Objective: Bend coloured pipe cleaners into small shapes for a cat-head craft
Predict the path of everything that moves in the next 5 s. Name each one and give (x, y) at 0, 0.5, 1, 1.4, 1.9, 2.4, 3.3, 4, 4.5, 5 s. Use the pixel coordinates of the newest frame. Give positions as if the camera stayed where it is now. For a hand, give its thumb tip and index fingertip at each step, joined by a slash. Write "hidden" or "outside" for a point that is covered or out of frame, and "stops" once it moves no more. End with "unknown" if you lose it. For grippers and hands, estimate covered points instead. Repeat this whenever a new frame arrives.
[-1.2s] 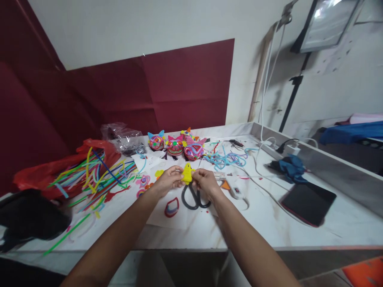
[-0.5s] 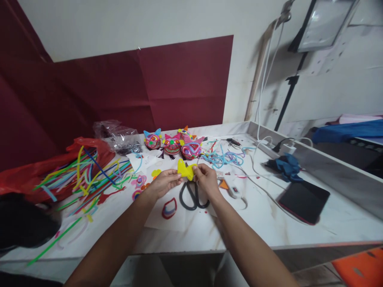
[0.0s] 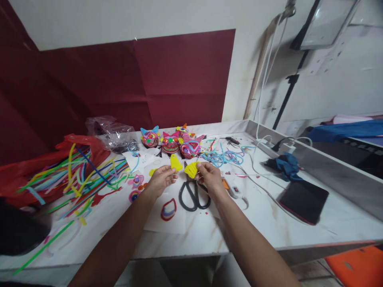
yellow pipe-cleaner ear shape: (175, 163) (178, 166) (177, 167) (177, 167) (177, 166) (176, 166) (177, 166) (172, 174) (172, 168) (172, 168)
yellow pipe cleaner: (191, 170) (190, 174) (184, 172) (188, 170) (191, 167) (192, 167) (192, 165) (190, 169) (184, 173) (182, 171)
left hand: (177, 170)/(173, 170) (179, 171)/(174, 172) (179, 173)/(178, 172) (180, 173)/(177, 173) (180, 173)/(176, 173) (178, 173)/(175, 172) (179, 173)/(177, 171) (172, 175)/(170, 170) (184, 178)/(180, 179) (180, 174)/(178, 175)
right hand: (195, 163)/(196, 168) (192, 165)/(195, 170) (186, 175)/(186, 170) (187, 172)/(189, 175) (188, 169)/(191, 171) (190, 169)/(193, 170) (190, 168)/(193, 169) (190, 173)/(192, 172) (181, 176)/(186, 175) (184, 175)/(188, 173)

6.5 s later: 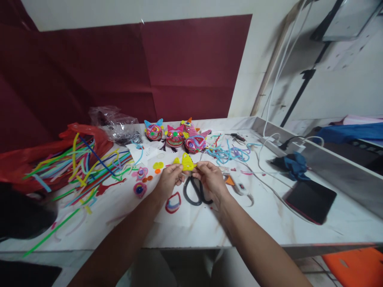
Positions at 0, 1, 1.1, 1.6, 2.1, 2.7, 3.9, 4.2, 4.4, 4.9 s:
yellow pipe cleaner: (187, 163) (188, 164) (188, 164) (187, 162) (187, 164) (190, 169) (190, 171) (190, 171) (192, 175) (182, 163)
left hand: (186, 165)/(184, 169) (184, 166)/(184, 168) (184, 166)/(184, 169) (186, 165)/(184, 170) (187, 165)/(185, 166) (192, 171)/(187, 173) (190, 168)/(187, 171) (191, 168)/(188, 171) (193, 173)/(190, 176) (181, 164)/(178, 166)
right hand: (196, 163)/(199, 164) (194, 166)/(196, 166) (193, 166)/(196, 166) (195, 166)/(199, 163) (194, 165)/(197, 163) (193, 166)/(191, 164) (196, 168)/(194, 166) (195, 169)/(195, 166) (196, 168)/(197, 163) (206, 159)/(211, 157)

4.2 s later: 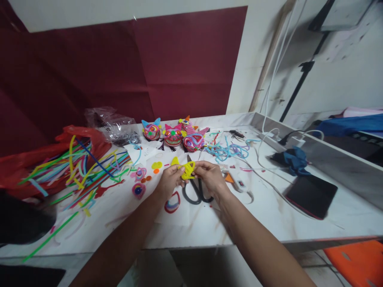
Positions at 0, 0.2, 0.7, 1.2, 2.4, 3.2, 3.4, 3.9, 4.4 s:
yellow pipe cleaner: (188, 171) (190, 174) (180, 163) (177, 160) (185, 178) (187, 165) stops
left hand: (189, 168)/(186, 170) (191, 172)/(188, 175) (179, 164)/(176, 166) (171, 160)/(169, 162) (174, 160)/(170, 161) (188, 167)/(185, 171) (186, 163)/(184, 170) (186, 165)/(183, 172) (180, 160)/(177, 166)
right hand: (193, 169)/(193, 165) (193, 167)/(195, 162) (203, 158)/(209, 155) (215, 152)/(223, 151) (195, 163)/(192, 161) (189, 166)/(188, 160) (187, 168)/(187, 160) (188, 170)/(186, 167) (187, 167)/(192, 167)

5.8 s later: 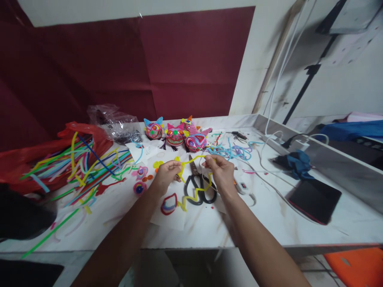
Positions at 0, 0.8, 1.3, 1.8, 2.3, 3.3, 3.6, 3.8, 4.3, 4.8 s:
yellow pipe cleaner: (207, 162) (209, 160) (193, 163) (183, 179) (199, 170) (190, 180) (189, 176) (189, 169) (198, 170) (199, 172)
left hand: (185, 167)/(182, 165) (182, 169)/(181, 166) (185, 164)/(182, 165) (174, 164)/(176, 170) (167, 160)/(170, 157) (189, 167)/(185, 168) (186, 166)/(181, 169) (183, 166)/(182, 171) (186, 165)/(186, 170) (188, 168)/(186, 174)
right hand: (206, 154)/(204, 160) (211, 152)/(209, 157) (198, 169)/(191, 167) (188, 185)/(182, 188) (201, 173)/(194, 176) (189, 169)/(190, 176) (192, 169)/(192, 172) (193, 169)/(193, 176) (193, 168)/(190, 172) (192, 171)/(192, 175)

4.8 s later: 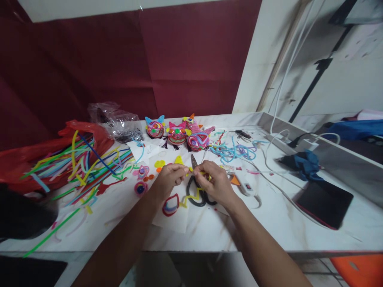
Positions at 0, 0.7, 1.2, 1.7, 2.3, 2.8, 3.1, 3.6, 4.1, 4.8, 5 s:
yellow pipe cleaner: (202, 173) (200, 190) (212, 184) (216, 177) (216, 178) (214, 180) (215, 181) (205, 169) (206, 170) (198, 173) (204, 171)
left hand: (190, 169)/(188, 174) (189, 170)/(191, 176) (188, 171)/(191, 172) (182, 165)/(186, 165) (177, 161)/(180, 166) (188, 166)/(184, 167) (190, 168)/(186, 170) (189, 166)/(187, 168) (193, 169)/(189, 169) (190, 171)/(188, 173) (191, 169)/(191, 167)
right hand: (195, 172)/(195, 176) (197, 172)/(190, 172) (198, 171)/(200, 174) (202, 163)/(205, 167) (205, 158)/(206, 160) (203, 159)/(202, 162) (200, 162)/(200, 163) (188, 175)/(192, 176) (189, 174)/(191, 177) (195, 177)/(199, 182) (195, 176)/(196, 180)

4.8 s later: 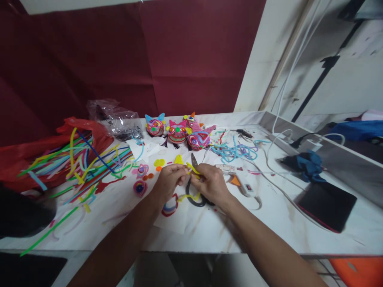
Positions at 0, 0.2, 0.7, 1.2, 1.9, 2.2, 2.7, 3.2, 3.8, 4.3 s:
yellow pipe cleaner: (198, 173) (205, 171) (213, 177) (214, 179) (214, 166) (215, 165) (214, 157) (211, 160) (207, 164) (206, 162)
left hand: (190, 171)/(188, 173) (191, 169)/(191, 167) (181, 160)/(180, 163) (183, 161)/(181, 166) (181, 167)/(183, 171) (177, 165)/(179, 170) (169, 159)/(170, 165) (160, 151)/(158, 156) (144, 144)/(143, 151) (131, 142)/(132, 149)
right hand: (194, 177)/(199, 182) (195, 176)/(196, 180) (199, 167)/(198, 163) (203, 163)/(202, 165) (217, 157)/(211, 157) (217, 157)/(212, 158) (218, 158)/(212, 157) (215, 161)/(210, 163) (213, 166)/(207, 169) (209, 163)/(208, 165)

